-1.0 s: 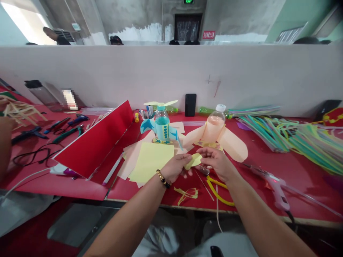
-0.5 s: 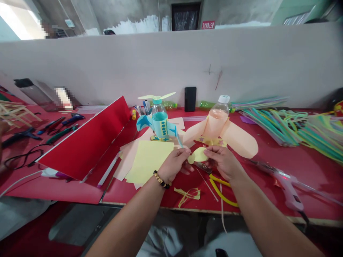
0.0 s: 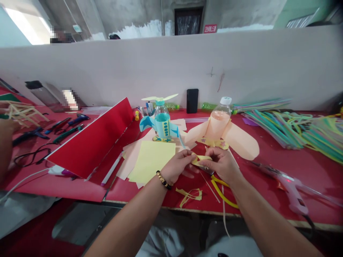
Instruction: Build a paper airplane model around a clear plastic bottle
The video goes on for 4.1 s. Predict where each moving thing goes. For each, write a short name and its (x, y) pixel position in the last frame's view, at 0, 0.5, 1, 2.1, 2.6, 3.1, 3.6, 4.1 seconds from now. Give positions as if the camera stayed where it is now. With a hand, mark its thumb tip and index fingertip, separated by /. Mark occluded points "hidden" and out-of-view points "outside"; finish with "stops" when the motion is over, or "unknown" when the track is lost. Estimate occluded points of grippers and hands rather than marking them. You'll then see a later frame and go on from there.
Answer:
yellow paper propeller cutout: (201, 161) (201, 161) (199, 160) (194, 170) (194, 170) (193, 170) (193, 155) (193, 149)
left hand: (198, 155)/(195, 156) (200, 166)/(199, 164) (201, 160)/(196, 164) (201, 164)/(195, 161) (203, 164)/(196, 164) (202, 166)/(197, 166) (203, 164)/(201, 160) (200, 159)/(197, 158)
right hand: (199, 162)/(208, 162) (210, 148)/(213, 151) (205, 154)/(205, 153) (199, 159)/(202, 163) (200, 159)/(202, 162) (200, 162)/(202, 164) (202, 156)/(205, 158) (202, 157)/(203, 159)

